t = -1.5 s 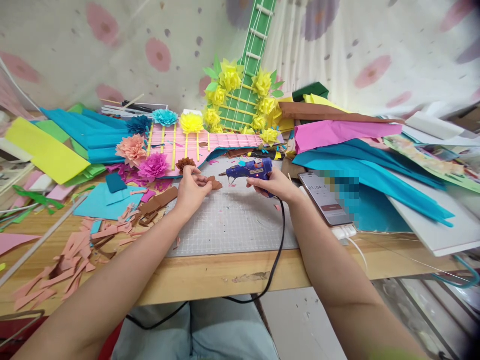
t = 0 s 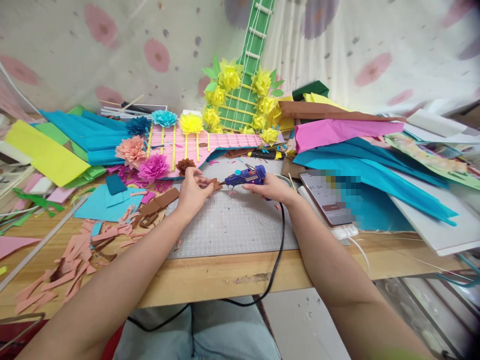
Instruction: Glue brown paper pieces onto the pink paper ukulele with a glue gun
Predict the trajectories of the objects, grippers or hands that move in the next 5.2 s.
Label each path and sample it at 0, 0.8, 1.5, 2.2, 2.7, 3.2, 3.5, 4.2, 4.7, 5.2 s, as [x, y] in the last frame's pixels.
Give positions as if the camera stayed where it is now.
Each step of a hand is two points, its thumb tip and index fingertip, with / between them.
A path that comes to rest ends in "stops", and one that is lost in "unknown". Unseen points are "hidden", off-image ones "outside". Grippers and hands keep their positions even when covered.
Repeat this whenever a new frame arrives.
blue hot glue gun: [248, 176] [248, 176] [248, 174] [248, 173] [252, 166] [248, 168] stops
small brown paper piece: [212, 183] [213, 183] [212, 182] [212, 182] [207, 175] [151, 150] [164, 162] [171, 173] [178, 175] [181, 175]
left hand: [214, 185]/[201, 176] [215, 185]/[201, 175] [215, 186]/[200, 176] [216, 186]/[202, 176] [207, 175]/[192, 168] [150, 154]/[131, 147] [161, 164]/[149, 154] [171, 172]/[155, 158] [178, 178]/[166, 165] [180, 179]/[167, 165]
right hand: [241, 186]/[248, 189] [241, 186]/[244, 186] [240, 185]/[244, 186] [241, 184]/[245, 185] [242, 171]/[248, 180] [251, 166]/[266, 153] [211, 167]/[219, 146] [184, 174]/[187, 153] [188, 172]/[190, 152] [188, 172]/[189, 153]

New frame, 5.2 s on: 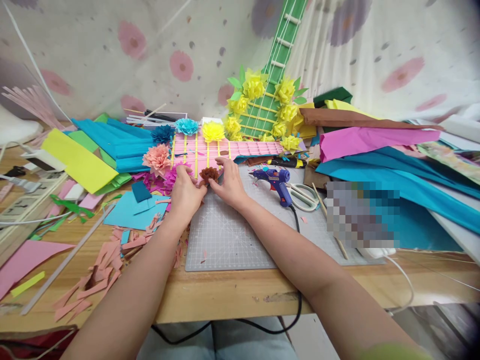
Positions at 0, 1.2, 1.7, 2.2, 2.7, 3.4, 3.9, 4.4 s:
left hand: [203, 186]/[192, 172] [201, 192]/[189, 178] [200, 188]/[188, 174] [201, 184]/[192, 172] [199, 182]/[190, 170] [195, 178]/[186, 168] [196, 177]/[186, 169] unknown
right hand: [212, 180]/[213, 160] [204, 193]/[216, 181] [206, 190]/[217, 178] [208, 186]/[219, 176] [209, 185]/[219, 176] [212, 185]/[221, 177] [215, 180]/[224, 174] [225, 176]/[233, 170]

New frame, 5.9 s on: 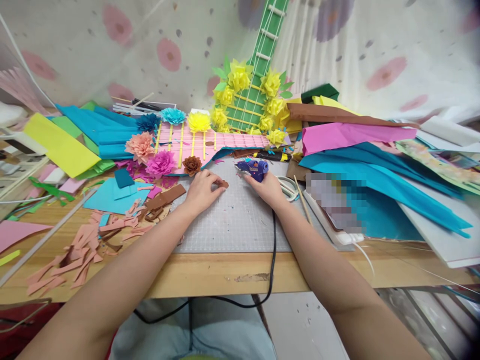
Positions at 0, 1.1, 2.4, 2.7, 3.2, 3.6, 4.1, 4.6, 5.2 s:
blue hot glue gun: [254, 168] [250, 166] [255, 167] [254, 173] [251, 178] [249, 178] [250, 178] [252, 173] [256, 167]
small brown paper piece: [221, 183] [225, 183] [221, 182] [221, 183] [221, 183] [220, 183] [221, 183] [222, 183] [166, 145]
left hand: [223, 188]/[222, 186] [226, 180]/[226, 183] [219, 181]/[219, 182] [217, 179]/[216, 181] [217, 180]/[216, 182] [217, 180]/[217, 182] [217, 181]/[218, 182] [221, 182]/[221, 182] [164, 147]/[166, 146]
right hand: [244, 175]/[250, 174] [250, 172]/[255, 164] [244, 175]/[251, 178] [245, 180]/[248, 185] [242, 187]/[246, 188] [241, 188]/[245, 187] [241, 186]/[245, 187] [243, 180]/[251, 188] [250, 169]/[261, 162]

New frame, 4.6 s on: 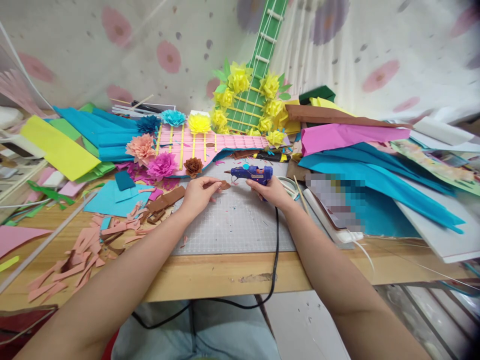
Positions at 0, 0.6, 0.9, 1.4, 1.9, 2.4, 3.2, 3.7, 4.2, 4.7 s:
small brown paper piece: [223, 184] [168, 146] [172, 156] [173, 161] [181, 170] hidden hidden hidden hidden hidden
left hand: [222, 183]/[222, 183] [166, 149]/[167, 147] [172, 156]/[164, 148] [170, 161]/[158, 150] [178, 169]/[172, 158] [180, 170]/[177, 163] [183, 167]/[180, 162] [178, 160]/[180, 160] [173, 159]/[175, 154] [198, 169]/[199, 157]
right hand: [245, 181]/[252, 188] [251, 170]/[262, 162] [234, 167]/[246, 148] [184, 168]/[186, 146] [193, 167]/[195, 149] [193, 167]/[196, 150] [193, 167]/[196, 150] [193, 164]/[196, 151] [197, 159]/[199, 148] [238, 132]/[234, 131]

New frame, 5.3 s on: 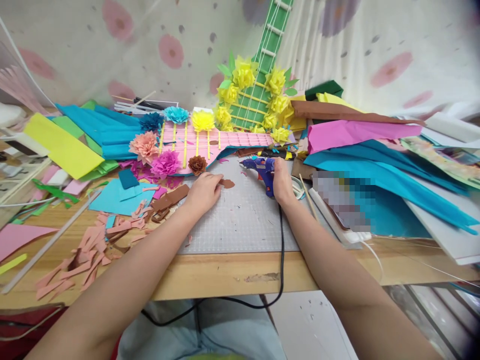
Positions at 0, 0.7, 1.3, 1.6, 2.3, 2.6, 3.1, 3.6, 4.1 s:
blue hot glue gun: [260, 166] [261, 165] [252, 177] [249, 178] [249, 177] [250, 177] [249, 177] [251, 177] [257, 166]
left hand: [219, 186]/[225, 179] [219, 186]/[219, 176] [216, 182]/[211, 179] [218, 181]/[210, 179] [218, 182]/[209, 179] [218, 182]/[210, 180] [218, 182]/[210, 179] [222, 181]/[211, 178] [225, 179]/[217, 176]
right hand: [279, 158]/[267, 163] [252, 169]/[259, 168] [244, 184]/[250, 187] [242, 187]/[246, 188] [242, 187]/[246, 187] [242, 186]/[249, 190] [242, 187]/[247, 188] [245, 186]/[248, 186] [249, 172]/[257, 175]

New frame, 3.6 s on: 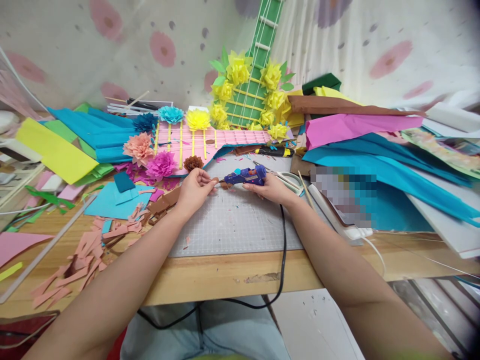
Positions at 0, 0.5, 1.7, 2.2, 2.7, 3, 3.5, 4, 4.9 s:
blue hot glue gun: [248, 176] [255, 165] [257, 159] stops
small brown paper piece: [221, 182] [218, 178] [205, 167] hidden hidden hidden hidden hidden hidden
left hand: [219, 181]/[208, 178] [221, 179]/[213, 176] [199, 166]/[195, 167] [204, 170]/[197, 148] [194, 167]/[186, 146] stops
right hand: [242, 185]/[245, 185] [247, 170]/[255, 174] [210, 164]/[213, 164] [211, 168]/[212, 160] [203, 168]/[207, 159] [201, 169]/[206, 160] [205, 165]/[206, 158] [202, 170]/[206, 162] [206, 169]/[206, 158]

